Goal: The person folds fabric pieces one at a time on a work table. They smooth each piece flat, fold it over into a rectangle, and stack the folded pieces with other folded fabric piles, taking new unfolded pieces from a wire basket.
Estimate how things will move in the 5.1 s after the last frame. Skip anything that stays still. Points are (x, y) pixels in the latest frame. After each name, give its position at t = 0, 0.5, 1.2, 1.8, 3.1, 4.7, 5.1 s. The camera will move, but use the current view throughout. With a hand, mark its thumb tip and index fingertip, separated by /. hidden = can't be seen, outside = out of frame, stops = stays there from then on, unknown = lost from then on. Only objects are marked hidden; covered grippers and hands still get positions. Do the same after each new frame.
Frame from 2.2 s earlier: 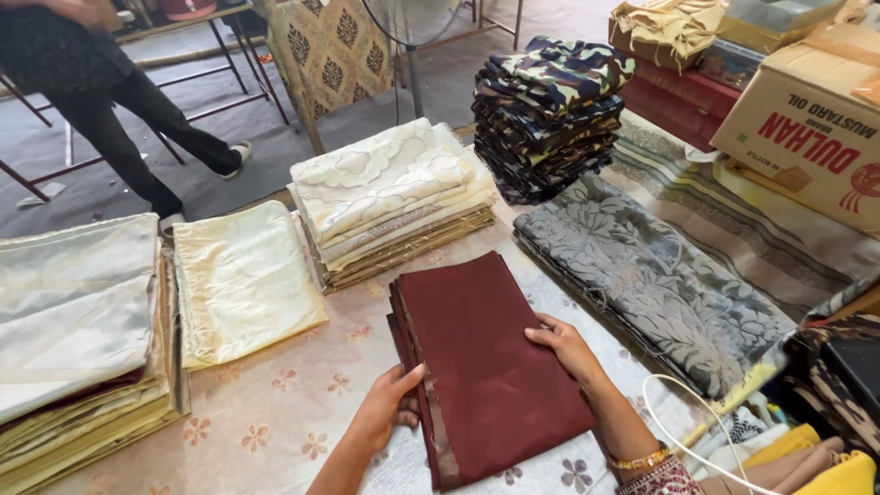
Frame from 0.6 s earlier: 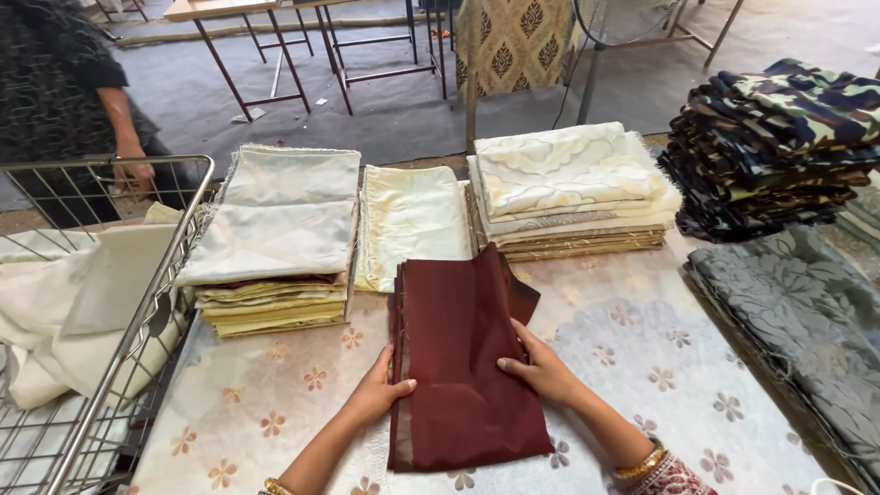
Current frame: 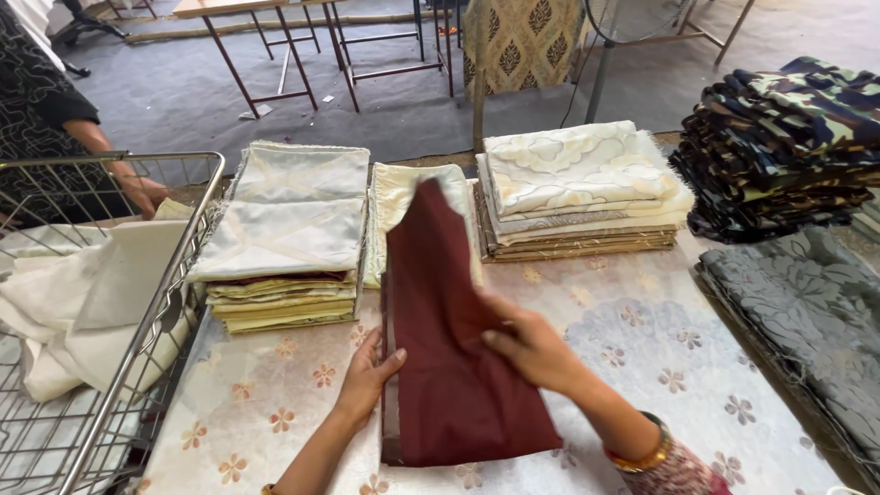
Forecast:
plain maroon fabric: (454, 344) (524, 376) (539, 316) (539, 316) (539, 316) hidden hidden
maroon and grey striped fabric: (282, 278) (282, 278) (331, 268) (321, 258) (471, 356) (497, 365) (503, 361)
pale silver patterned fabric: (289, 209) (289, 209) (292, 204) (304, 198) (303, 218) stops
left hand: (406, 350)/(399, 321) (369, 272)/(347, 225) (319, 233)/(310, 226) (245, 269)/(275, 234) (418, 301)/(412, 290) (459, 333)/(452, 322) (451, 319)/(453, 323)
right hand: (487, 343)/(474, 298) (570, 362)/(582, 314) (357, 274)/(327, 246) (353, 234)/(342, 226) (549, 393)/(548, 338) unknown

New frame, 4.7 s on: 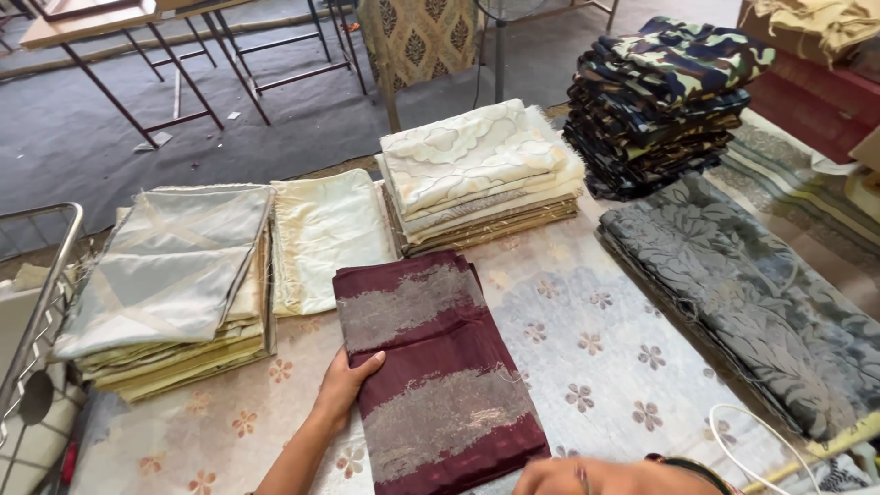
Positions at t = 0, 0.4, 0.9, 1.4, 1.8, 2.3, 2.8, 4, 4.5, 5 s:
maroon and grey striped fabric: (433, 371) (435, 370) (429, 368) (437, 369) (441, 385) (191, 242) (154, 270) (125, 264) (166, 278) (145, 265)
left hand: (383, 353)/(377, 341) (372, 340)/(379, 340) (374, 345)/(377, 336) (376, 359)/(365, 341) (400, 412)/(390, 374) (145, 285)/(116, 239) (110, 289)/(66, 262) (93, 340)/(76, 311) (206, 330)/(214, 306) (182, 351)/(177, 307)

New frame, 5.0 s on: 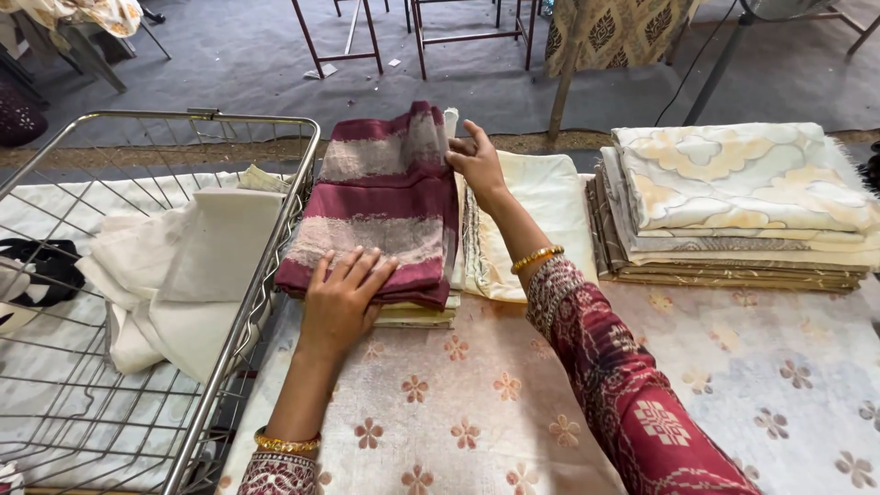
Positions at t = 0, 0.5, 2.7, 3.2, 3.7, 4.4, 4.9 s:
maroon and grey striped fabric: (374, 206) (381, 210) hidden (346, 206) stops
beige fabric: hidden hidden (344, 258) (662, 439) (647, 403) (627, 369) (676, 472)
left hand: (379, 302)/(393, 259) (371, 285)/(388, 252) (309, 440)/(312, 385) (577, 437)/(565, 376) (568, 314)/(563, 321) (529, 342)/(512, 286) (551, 429)/(563, 366)
right hand: (450, 155)/(465, 127) (462, 202)/(458, 195) (654, 434)/(641, 376) (821, 451)/(841, 396) (786, 445)/(801, 393) (733, 483)/(719, 447) outside/(758, 494)

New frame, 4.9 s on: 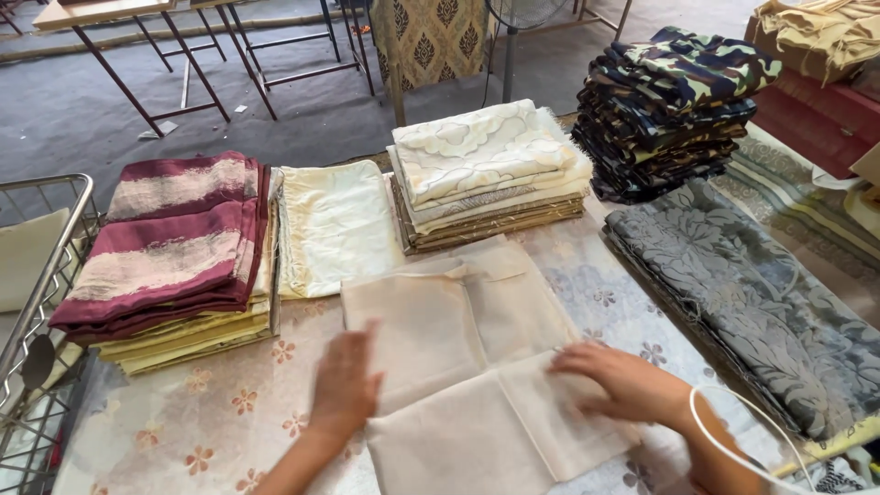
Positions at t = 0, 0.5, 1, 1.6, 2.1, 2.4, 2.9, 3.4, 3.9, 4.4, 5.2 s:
beige fabric: (481, 371) (476, 367) (482, 364) (480, 362) (474, 363) (474, 363) (481, 369) (486, 372) (468, 382) (470, 386) (521, 381)
left hand: (384, 375)/(377, 318) (516, 257)/(506, 252) (529, 271)/(522, 254) (524, 240)/(524, 231) (536, 300)/(539, 291) (503, 285)/(513, 258) (414, 273)/(417, 259) (439, 296)/(429, 267) (391, 306)/(383, 289) (368, 333)/(367, 332) (492, 381)/(490, 338)
right hand: (578, 410)/(547, 368) (496, 359)/(490, 317) (497, 359)/(492, 317) (498, 356)/(493, 316) (495, 359)/(494, 324) (495, 358)/(488, 318) (494, 359)/(487, 318) (579, 414)/(583, 342) (576, 414)/(573, 347) (595, 367)/(594, 315) (509, 391)/(502, 342)

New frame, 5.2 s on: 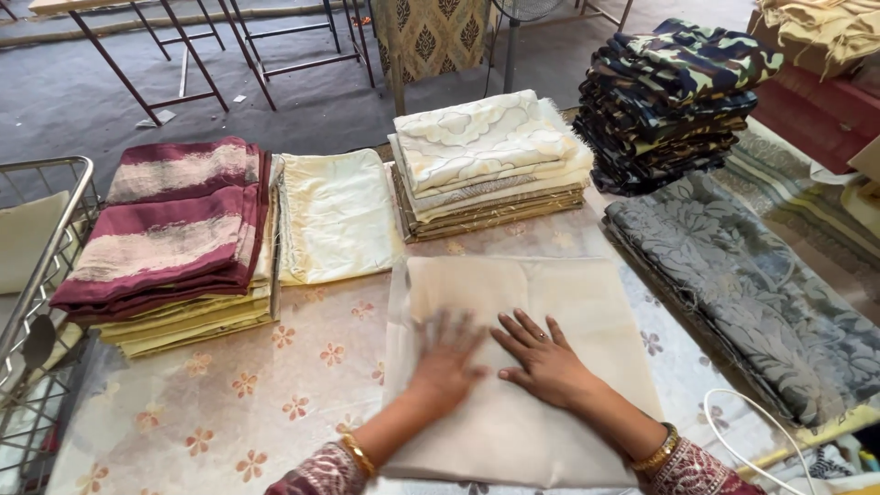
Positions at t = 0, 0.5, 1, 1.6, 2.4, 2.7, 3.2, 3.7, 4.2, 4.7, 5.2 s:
beige fabric: (509, 364) (509, 364) (509, 364) (509, 364) (468, 353) (461, 356) (438, 366) (435, 371) (430, 364) (453, 347) (457, 332)
left hand: (485, 365)/(484, 323) (511, 360)/(516, 313) (465, 316)/(448, 279) (464, 318)/(448, 281) (444, 311)/(434, 280) (414, 281)/(417, 280) (389, 324)/(410, 284) (415, 327)/(416, 283) outside/(466, 439) (369, 386)/(405, 369) (464, 379)/(473, 344)
right hand: (503, 374)/(496, 328) (512, 368)/(505, 325) (513, 368)/(506, 324) (614, 411)/(647, 352) (459, 375)/(428, 332) (429, 374)/(402, 328) (405, 412)/(400, 342) (422, 406)/(416, 352) (450, 281)/(454, 244) (530, 310)/(541, 288) (458, 385)/(448, 340)

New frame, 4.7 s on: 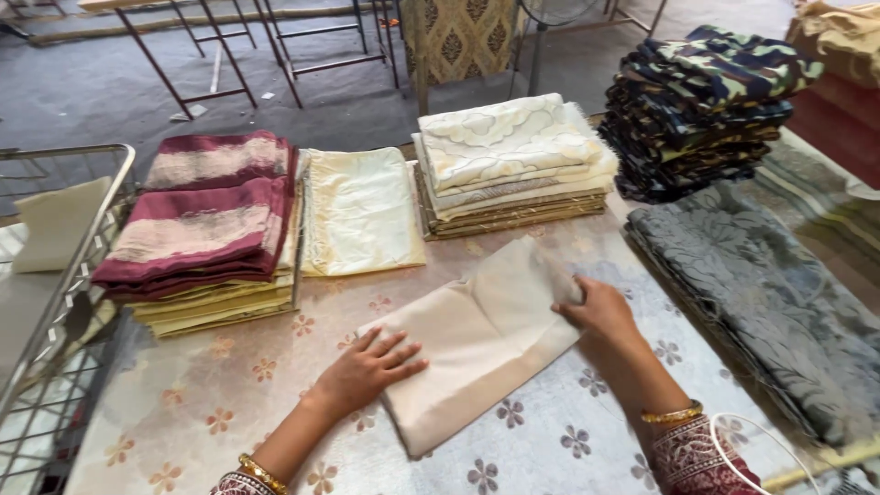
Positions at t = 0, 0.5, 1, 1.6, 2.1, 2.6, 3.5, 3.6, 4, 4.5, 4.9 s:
beige fabric: (474, 341) (480, 326) (480, 326) (474, 339) (472, 339) (472, 339) (469, 340) (473, 339) (472, 341) (479, 331) (480, 323)
left hand: (391, 374)/(427, 359) (485, 372)/(496, 339) (484, 386)/(475, 342) (377, 326)/(376, 298) (483, 375)/(490, 341) (437, 391)/(424, 343) (394, 376)/(353, 308) (399, 373)/(364, 309) (393, 367)/(369, 316) (395, 374)/(360, 328) (403, 372)/(399, 328)
right hand: (553, 310)/(565, 289) (478, 379)/(469, 334) (497, 319)/(485, 281) (491, 322)/(481, 279) (496, 321)/(486, 283) (524, 297)/(515, 266) (541, 295)/(558, 282) (540, 294)/(557, 283) (540, 292)/(556, 272) (557, 304)/(551, 260) (564, 298)/(551, 249)

